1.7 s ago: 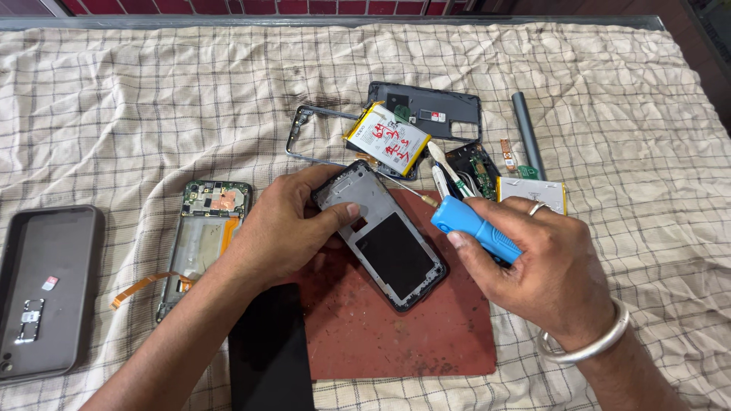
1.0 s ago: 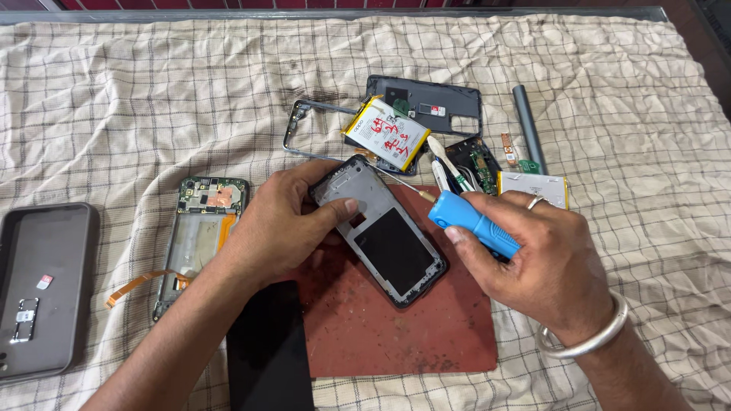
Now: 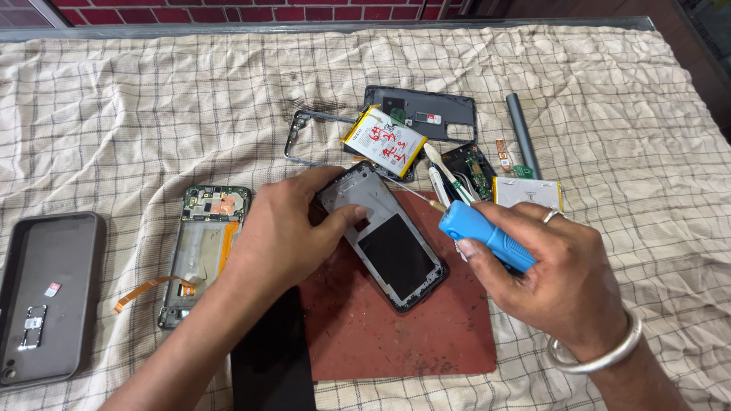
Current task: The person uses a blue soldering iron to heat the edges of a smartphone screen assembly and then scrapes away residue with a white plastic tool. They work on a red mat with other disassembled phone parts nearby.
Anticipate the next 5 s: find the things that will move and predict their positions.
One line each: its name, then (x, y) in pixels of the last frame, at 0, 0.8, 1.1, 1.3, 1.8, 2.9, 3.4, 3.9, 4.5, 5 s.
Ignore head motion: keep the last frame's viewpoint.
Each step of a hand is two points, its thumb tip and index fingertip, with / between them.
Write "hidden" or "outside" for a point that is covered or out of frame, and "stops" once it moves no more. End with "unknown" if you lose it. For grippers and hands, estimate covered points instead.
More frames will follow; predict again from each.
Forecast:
blue soldering iron tool: (473, 229) (505, 283) (510, 304) (511, 305) (514, 304) (491, 240) (502, 243) (510, 223) (516, 196) (504, 188)
gray phone screen frame with black patch: (383, 236) (408, 258) (408, 258) (408, 258) (408, 258) (393, 244) (392, 235) (384, 249) (378, 257) (373, 266)
left hand: (363, 210)/(341, 172) (405, 246)/(402, 237) (384, 260)/(367, 256) (377, 261)/(362, 254) (333, 217)/(323, 218) (388, 249)/(331, 193) (372, 215)/(359, 167) (365, 222)/(363, 177) (363, 227)/(370, 188) (365, 234)/(381, 193)
right hand: (466, 247)/(476, 210) (502, 301)/(509, 250) (513, 330)/(515, 275) (512, 334)/(517, 276) (517, 337)/(527, 278) (484, 252)/(493, 218) (497, 260)/(507, 227) (511, 246)/(525, 212) (524, 219)/(531, 179) (515, 216)/(513, 176)

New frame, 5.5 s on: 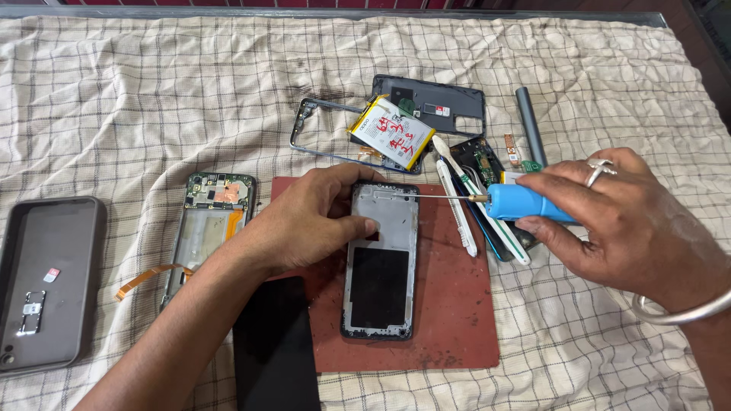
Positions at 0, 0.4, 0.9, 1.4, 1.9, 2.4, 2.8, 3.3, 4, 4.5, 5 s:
blue soldering iron tool: (514, 203) (516, 208) (521, 207) (495, 201) (476, 199) (521, 214) (531, 228) (540, 243) (552, 278) (566, 272) (570, 271)
gray phone screen frame with black patch: (380, 259) (381, 259) (380, 258) (380, 261) (381, 261) (381, 261) (381, 259) (387, 223) (392, 213) stops
left hand: (371, 229)/(383, 190) (372, 229)/(383, 190) (372, 228)/(386, 191) (369, 231)/(383, 193) (372, 231)/(372, 182) (371, 229)/(379, 185) (371, 230)/(387, 188) (368, 203)/(367, 153) (389, 224)/(387, 203) (426, 279)/(421, 266) (408, 284)/(411, 274)
right hand: (527, 236)/(526, 193) (520, 238)/(525, 200) (525, 235)/(537, 198) (500, 227)/(503, 191) (480, 227)/(485, 188) (527, 238)/(534, 201) (536, 253)/(537, 215) (541, 264)/(552, 226) (548, 293)/(563, 256) (559, 287)/(578, 253) (561, 286)/(578, 252)

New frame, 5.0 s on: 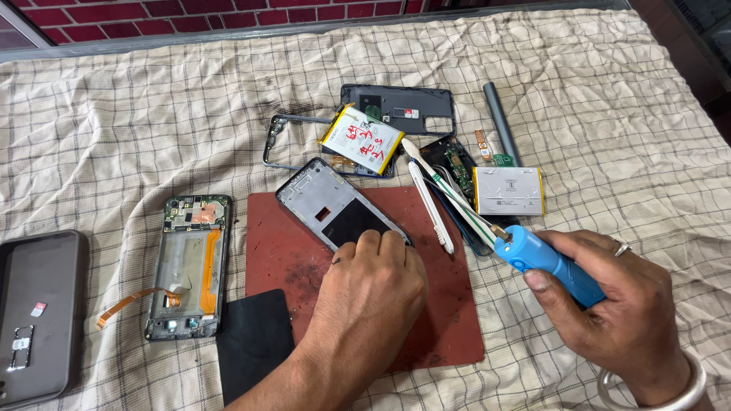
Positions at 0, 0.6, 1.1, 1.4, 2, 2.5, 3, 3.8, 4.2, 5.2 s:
blue soldering iron tool: (537, 257) (547, 245) (510, 258) (508, 257) (505, 269) (526, 256) (514, 238) (511, 217) (512, 219) (510, 227)
gray phone screen frame with black patch: (340, 212) (340, 212) (340, 212) (340, 212) (358, 228) (366, 202) (376, 231) (360, 245) (354, 253) (351, 258)
left hand: (382, 284)/(385, 275) (378, 120)/(376, 115) (411, 87)/(419, 77) (399, 80)/(420, 78) (344, 279)/(387, 211) (381, 235)/(371, 158) (370, 192)/(364, 154) (360, 210)/(362, 171) (360, 217)/(370, 181) (359, 219)/(378, 187)
right hand: (529, 272)/(543, 237) (541, 256)/(554, 224) (501, 269)/(516, 234) (502, 270)/(516, 235) (504, 281)/(513, 248) (524, 266)/(535, 234) (508, 250)/(519, 218) (508, 238)/(522, 200) (516, 242)/(527, 202) (511, 248)/(525, 209)

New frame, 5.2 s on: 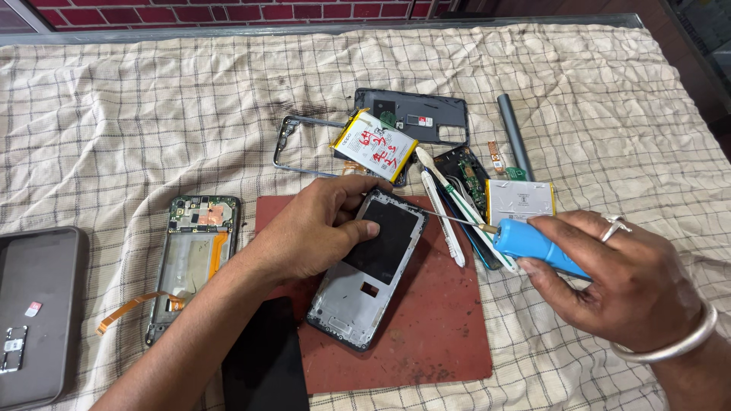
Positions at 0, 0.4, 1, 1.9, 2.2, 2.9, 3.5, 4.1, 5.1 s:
blue soldering iron tool: (527, 243) (521, 240) (514, 236) (498, 227) (492, 222) (491, 218) (492, 214) (506, 206) (532, 237)
gray phone screen frame with black patch: (368, 269) (367, 270) (366, 270) (365, 269) (365, 269) (367, 270) (366, 269) (365, 267) (342, 245)
left hand: (374, 228)/(393, 196) (375, 229)/(394, 197) (373, 231)/(390, 197) (371, 231)/(388, 196) (373, 230)/(392, 197) (372, 230)/(366, 159) (372, 233)/(373, 177) (378, 234)/(385, 196) (380, 223)/(402, 211)
right hand: (527, 265)/(543, 226) (518, 261)/(537, 220) (512, 256)/(529, 216) (501, 244)/(512, 206) (498, 240)/(508, 203) (493, 236)/(500, 199) (494, 230)/(501, 194) (510, 225)/(513, 191) (543, 265)/(552, 225)

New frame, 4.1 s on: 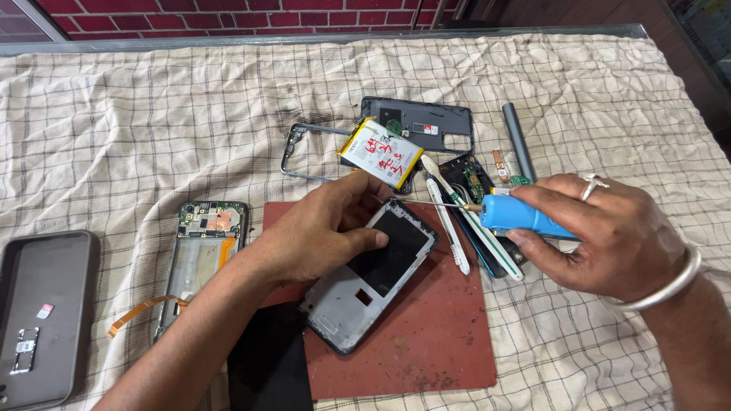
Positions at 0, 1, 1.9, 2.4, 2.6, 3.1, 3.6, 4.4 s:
blue soldering iron tool: (512, 215) (537, 246) (532, 258) (537, 264) (542, 265) (541, 269) (537, 266) (529, 266)
gray phone screen frame with black patch: (370, 274) (350, 252) (352, 242) (355, 257) stops
left hand: (383, 241)/(390, 203) (386, 230)/(407, 218) (350, 286)/(364, 203) (340, 294)/(372, 218) (344, 293)/(373, 218) stops
right hand: (515, 233)/(519, 199) (548, 273)/(558, 234) (530, 277)/(545, 240) (544, 286)/(551, 247) (552, 288)/(555, 250) (545, 293)/(554, 253) (539, 289)/(547, 247) (530, 288)/(539, 250)

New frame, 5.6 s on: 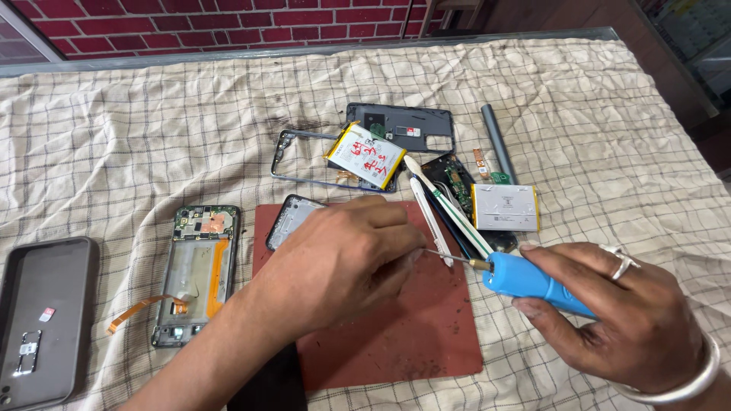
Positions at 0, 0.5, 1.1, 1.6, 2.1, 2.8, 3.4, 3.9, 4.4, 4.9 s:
blue soldering iron tool: (521, 280) (520, 299) (509, 288) (509, 296) (506, 295) (498, 308) (502, 315) (490, 326) stops
left hand: (406, 268)/(405, 255) (382, 276)/(383, 270) (364, 262)/(347, 256) (362, 258)/(342, 251) (358, 261)/(348, 252) (350, 268)/(333, 260) (362, 274)/(368, 264) (364, 277)/(373, 264) (361, 265)/(375, 253) (354, 269)/(356, 258)
right hand: (526, 300)/(533, 253) (522, 326)/(533, 269) (513, 323)/(530, 268) (516, 326)/(525, 267) (510, 326)/(521, 264) (502, 338)/(516, 280) (507, 344)/(514, 290) (477, 360)/(473, 290) (483, 347)/(478, 287) (483, 348)/(481, 294)

